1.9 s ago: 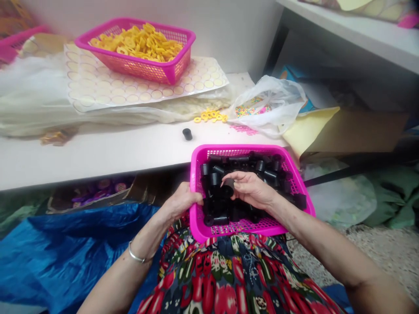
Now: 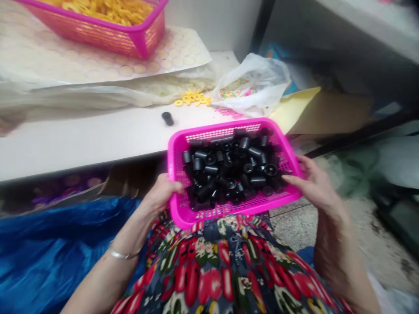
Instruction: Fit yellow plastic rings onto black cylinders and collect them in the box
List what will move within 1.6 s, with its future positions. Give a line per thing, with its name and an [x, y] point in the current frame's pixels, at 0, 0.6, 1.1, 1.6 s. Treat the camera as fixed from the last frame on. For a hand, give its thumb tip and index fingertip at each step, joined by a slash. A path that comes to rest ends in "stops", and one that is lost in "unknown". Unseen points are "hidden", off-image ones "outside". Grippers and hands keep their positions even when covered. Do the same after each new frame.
left hand: [182, 191]/[187, 183] [187, 191]/[190, 181] [187, 192]/[189, 186] [198, 195]/[200, 181]
right hand: [284, 175]/[292, 158] [287, 173]/[308, 143] [284, 172]/[297, 154] [281, 170]/[290, 160]

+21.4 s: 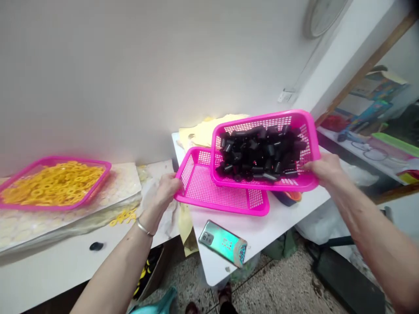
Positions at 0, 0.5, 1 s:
pink plastic basket of black cylinders: [264, 153] [246, 153] [248, 152]
pink plastic basket: [219, 185] [230, 180] [230, 181]
left hand: [181, 188]/[185, 182] [192, 184]/[194, 180] [195, 190]/[196, 186]
right hand: [302, 167]/[303, 160] [282, 168]/[280, 163] [281, 165]/[282, 165]

